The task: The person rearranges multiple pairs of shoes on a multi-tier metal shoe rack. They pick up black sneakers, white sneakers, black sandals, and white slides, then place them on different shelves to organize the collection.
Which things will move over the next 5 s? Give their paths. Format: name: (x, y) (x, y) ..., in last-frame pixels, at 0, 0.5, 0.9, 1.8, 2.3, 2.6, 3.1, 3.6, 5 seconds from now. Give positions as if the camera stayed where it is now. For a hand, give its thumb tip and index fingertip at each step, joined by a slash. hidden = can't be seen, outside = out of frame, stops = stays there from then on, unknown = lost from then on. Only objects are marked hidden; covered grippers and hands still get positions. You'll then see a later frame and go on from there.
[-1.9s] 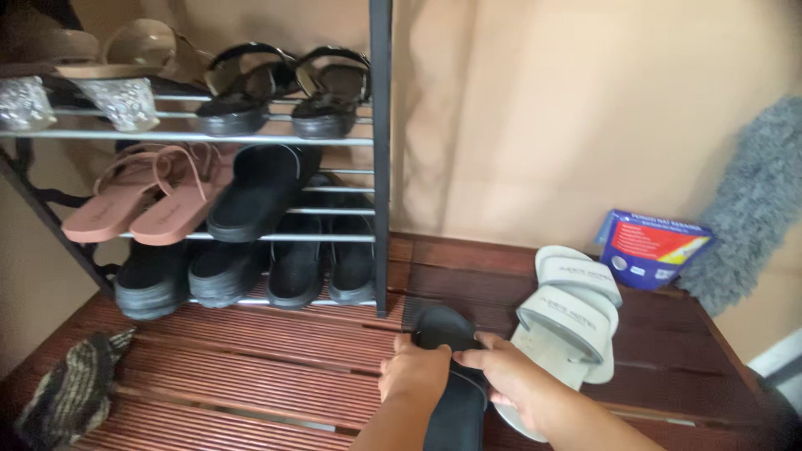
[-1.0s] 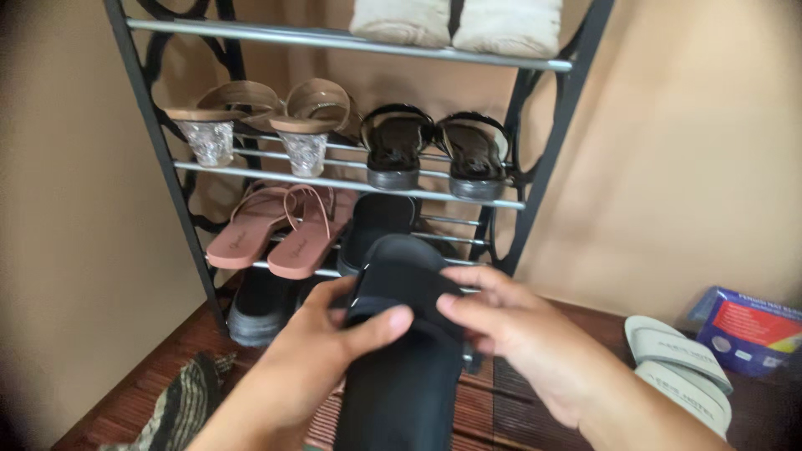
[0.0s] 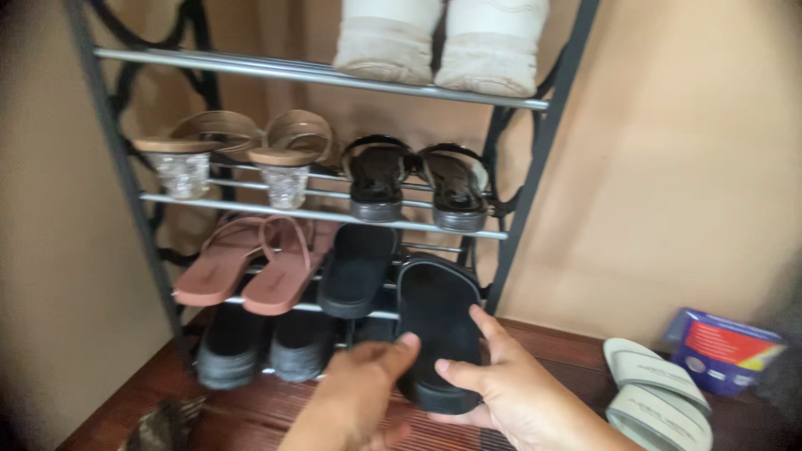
black slide sandal: (439, 328) (422, 305) (425, 284) (432, 279) (425, 275) stops
white hotel slide: (658, 423) (658, 423) (658, 423) (658, 423) (658, 423) (658, 423) (669, 428) outside (366, 437)
white hotel slide: (652, 373) (652, 373) (652, 373) (652, 373) (652, 373) (652, 373) (638, 369) (589, 369) (474, 408)
left hand: (411, 339)/(400, 354) (400, 327)/(403, 331) (404, 315)/(401, 323) (419, 310)/(401, 325) (429, 425)/(435, 425) outside outside/(583, 394) outside/(496, 422) (210, 167)/(204, 128)
right hand: (441, 357)/(469, 318) (493, 282)/(525, 243) (484, 250)/(497, 237) (480, 279)/(487, 270) (529, 369)/(515, 342) (629, 423)/(627, 402) (638, 412)/(647, 402) (581, 394)/(625, 380) (263, 184)/(292, 115)

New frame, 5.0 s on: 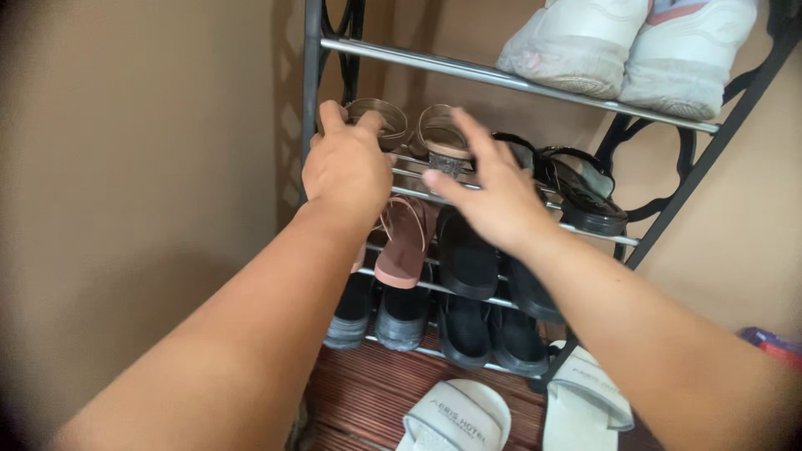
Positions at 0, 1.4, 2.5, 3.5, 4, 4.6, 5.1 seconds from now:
tan sandal with clear heel: (370, 129) (363, 143) (370, 143) (363, 140) (354, 140) (340, 140) (340, 140)
tan sandal with clear heel: (446, 142) (446, 142) (446, 157) (432, 153) (455, 110) stops
left hand: (380, 161)/(377, 124) (549, 229)/(528, 188) (351, 163)/(352, 139) (338, 191)/(344, 137) (398, 66)/(380, 6) outside outside
right hand: (432, 183)/(460, 121) (562, 234)/(576, 208) (422, 184)/(439, 141) (412, 192)/(420, 151) (673, 53)/(674, 35) outside outside

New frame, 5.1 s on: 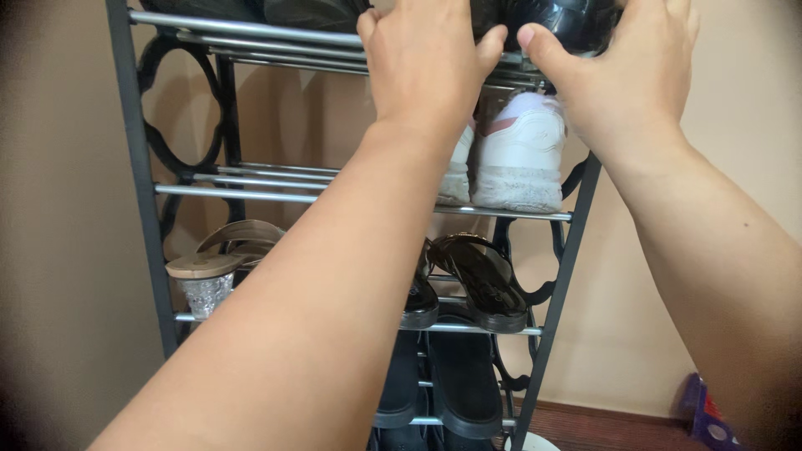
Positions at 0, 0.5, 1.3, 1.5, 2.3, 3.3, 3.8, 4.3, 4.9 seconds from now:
black and green soccer cleat: (482, 15) (472, 2) (459, 14) (459, 13) (454, 10) (445, 8) stops
black and green soccer cleat: (566, 23) (569, 14) (554, 8) (555, 3) (531, 5) (571, 8) (589, 5) (603, 3) (599, 1)
left hand: (498, 30)/outside (486, 20)/outside (443, 75)/outside (441, 76)/outside (443, 73)/outside (503, 22)/outside (580, 19)/(578, 2) (566, 14)/outside (583, 29)/outside
right hand: (535, 45)/outside (535, 42)/outside (527, 33)/(573, 17) (529, 22)/(579, 11) (533, 1)/outside (555, 61)/outside (586, 29)/outside (659, 39)/(661, 21) (625, 44)/(618, 42)

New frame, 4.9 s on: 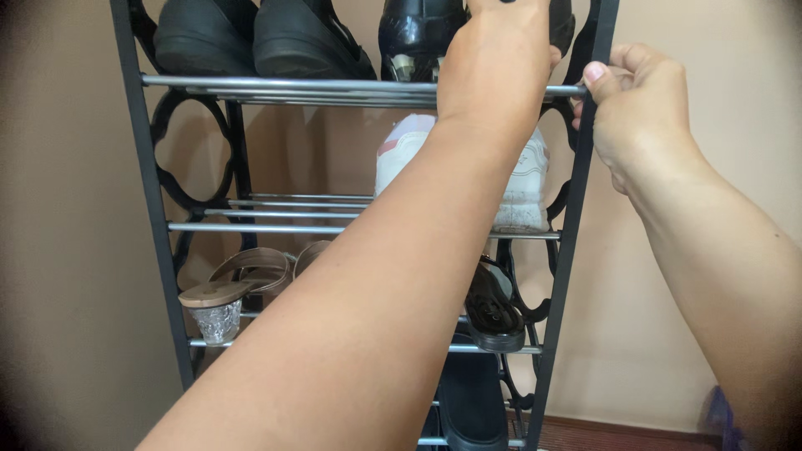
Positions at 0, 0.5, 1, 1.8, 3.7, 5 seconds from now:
black and green soccer cleat: (416, 38) (416, 38) (423, 33) (433, 26) (404, 40) (438, 37)
black and green soccer cleat: (559, 28) (562, 42) (523, 44) (523, 44) (559, 54) (526, 29)
left hand: (547, 53)/(528, 17) (512, 61)/(523, 33) (453, 15)/(411, 12) (451, 47)/(391, 4) outside/(533, 8) outside
right hand: (592, 64)/(587, 62) (588, 64)/(580, 67) (582, 31)/(588, 17) (592, 33)/(566, 55) (534, 107)/(559, 70) (554, 85)/(568, 58)

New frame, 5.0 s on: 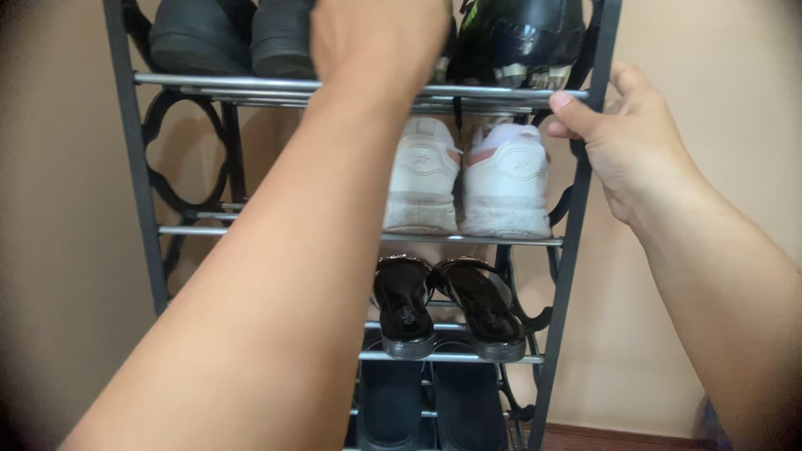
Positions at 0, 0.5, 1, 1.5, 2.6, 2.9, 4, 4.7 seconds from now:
black and green soccer cleat: (441, 44) (437, 26) (413, 38) (413, 38) (413, 38) (413, 38) hidden (434, 20)
black and green soccer cleat: (524, 38) (524, 38) (577, 49) (568, 34) (580, 28) (554, 37) (516, 35) (511, 28)
left hand: outside (458, 45)/(412, 4) (587, 13)/outside (597, 24)/(554, 4) (598, 46)/(564, 37) (589, 63)/(552, 22) unknown
right hand: (556, 94)/(569, 67) (551, 95)/(575, 68) (572, 75)/(577, 57) (566, 89)/(569, 71) (565, 94)/(568, 71) (567, 94)/(572, 78) (566, 68)/outside (502, 79)/outside

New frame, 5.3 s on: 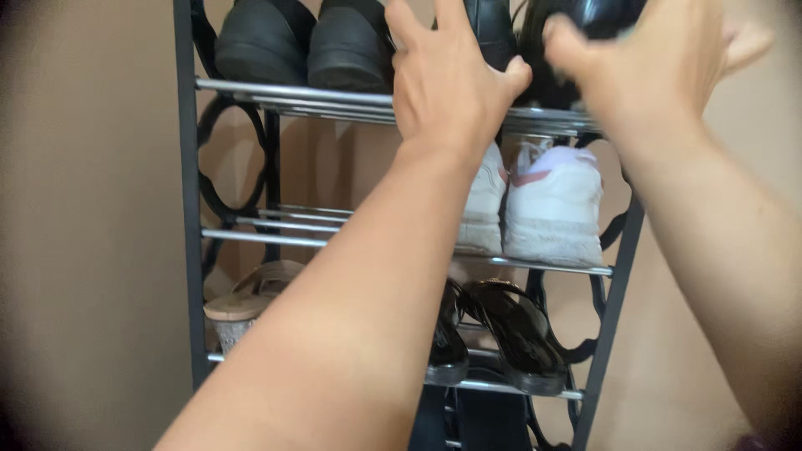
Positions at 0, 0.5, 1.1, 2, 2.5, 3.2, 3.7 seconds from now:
black and green soccer cleat: (568, 39) (570, 42) (604, 36) (581, 43) (575, 40) (573, 40) (580, 46)
left hand: (518, 60)/outside (522, 56)/(455, 7) (483, 38)/(436, 19) (520, 68)/(446, 7) (507, 75)/(433, 5) (509, 79)/(439, 12) (523, 85)/(450, 16)

